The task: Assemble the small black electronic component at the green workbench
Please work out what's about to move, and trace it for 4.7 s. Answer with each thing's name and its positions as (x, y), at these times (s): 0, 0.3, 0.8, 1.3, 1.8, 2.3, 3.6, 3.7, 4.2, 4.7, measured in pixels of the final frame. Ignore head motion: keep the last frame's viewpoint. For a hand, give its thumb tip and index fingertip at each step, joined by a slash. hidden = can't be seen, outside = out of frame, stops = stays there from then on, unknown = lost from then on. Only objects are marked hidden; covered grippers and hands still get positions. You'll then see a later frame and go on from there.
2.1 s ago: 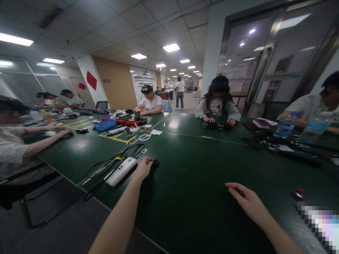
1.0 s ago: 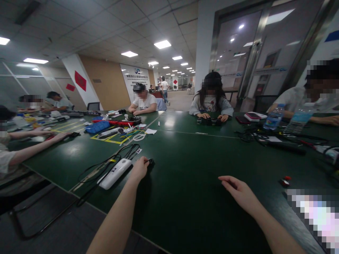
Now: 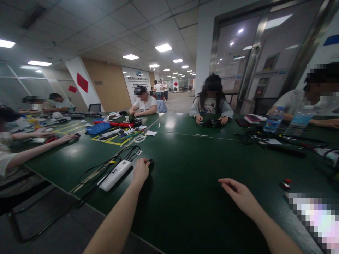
small black electronic component: (151, 164) (151, 163) (151, 165) (152, 166) (153, 165) (152, 165) (184, 168) (198, 173) (213, 182) (214, 182)
left hand: (149, 162)/(148, 162) (148, 161)/(147, 162) (147, 163)/(147, 163) (150, 165)/(150, 164) (151, 166)/(151, 165) (150, 164)/(151, 164) (180, 164)/(179, 166) (192, 169)/(193, 169) (203, 178)/(208, 177) (203, 179)/(209, 177)
right hand: (225, 185)/(219, 181) (224, 185)/(219, 181) (224, 185)/(219, 181) (224, 186)/(219, 182) (224, 185)/(219, 181) (224, 186)/(219, 182) (230, 178)/(223, 176) (229, 180)/(223, 176) (218, 190)/(214, 179) (218, 190)/(214, 180)

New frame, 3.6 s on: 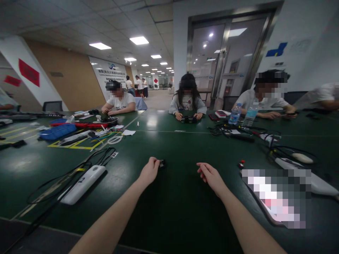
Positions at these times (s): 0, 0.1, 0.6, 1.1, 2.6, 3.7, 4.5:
small black electronic component: (162, 164) (176, 167) (188, 172) (189, 172) (187, 171) (182, 169) (182, 170)
left hand: (158, 161)/(158, 162) (170, 163)/(171, 164) (180, 171)/(185, 169) (180, 171)/(185, 169) (181, 171)/(183, 168) (177, 167)/(179, 167) (176, 166)/(178, 166)
right hand: (201, 166)/(196, 165) (201, 168)/(196, 166) (192, 178)/(189, 169) (192, 179)/(189, 170) (187, 174)/(185, 171) (211, 158)/(209, 157) (206, 161)/(205, 158)

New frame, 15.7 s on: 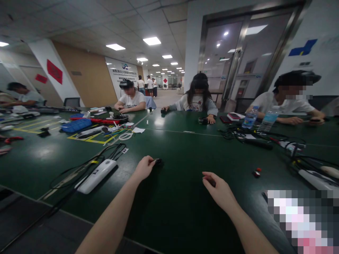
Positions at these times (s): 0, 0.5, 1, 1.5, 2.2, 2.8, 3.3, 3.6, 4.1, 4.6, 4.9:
small black electronic component: (158, 162) (158, 164) (159, 164) (142, 159) (144, 159) (199, 176) (199, 176) (197, 177) (197, 175) stops
left hand: (155, 162)/(154, 163) (154, 164)/(154, 165) (156, 166)/(157, 166) (140, 161)/(139, 160) (141, 164)/(142, 158) (193, 179)/(199, 175) (191, 178)/(196, 170) stops
right hand: (206, 181)/(203, 173) (212, 178)/(210, 173) (214, 177)/(211, 172) (214, 177)/(212, 172) (215, 176)/(212, 170) (216, 175)/(213, 169) (207, 180)/(201, 171) (200, 183)/(194, 177) (199, 180)/(194, 175) (216, 166)/(214, 161) (217, 166)/(214, 161)

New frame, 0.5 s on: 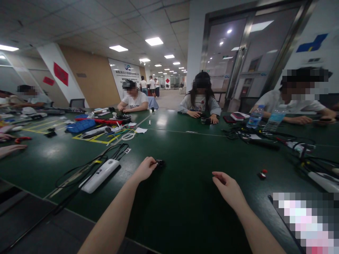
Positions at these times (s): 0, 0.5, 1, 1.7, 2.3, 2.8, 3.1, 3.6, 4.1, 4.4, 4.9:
small black electronic component: (160, 164) (161, 164) (144, 159) (146, 159) (201, 177) (202, 177) (199, 178) (199, 176) stops
left hand: (156, 164)/(156, 165) (158, 166)/(159, 166) (142, 161)/(141, 160) (143, 164)/(144, 159) (196, 180)/(202, 176) (193, 179)/(199, 170) (193, 179)/(199, 170) (194, 178)/(199, 171) (195, 179)/(199, 171) (194, 179)/(199, 172) (196, 173)/(199, 173)
right hand: (215, 179)/(213, 174) (217, 178)/(214, 173) (217, 178)/(215, 173) (218, 177)/(215, 171) (219, 176)/(216, 170) (210, 181)/(204, 171) (203, 184)/(197, 178) (202, 181)/(196, 176) (219, 167)/(217, 161) stops

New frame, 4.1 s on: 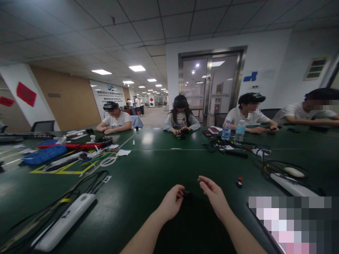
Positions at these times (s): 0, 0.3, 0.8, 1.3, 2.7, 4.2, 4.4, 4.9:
small black electronic component: (187, 194) (187, 194) (188, 195) (188, 194) (185, 194) (122, 190) stops
tiny silver metal part: (199, 179) (200, 180) (200, 180) (200, 180) (183, 190) hidden hidden hidden
left hand: (181, 200)/(185, 190) (181, 199)/(185, 190) (182, 193)/(185, 192) (183, 193)/(185, 188) (183, 192)/(184, 193) (119, 192)/(118, 193) stops
right hand: (201, 182)/(199, 177) (202, 182)/(199, 177) (203, 182)/(199, 178) (204, 181)/(201, 177) (197, 188)/(194, 186) stops

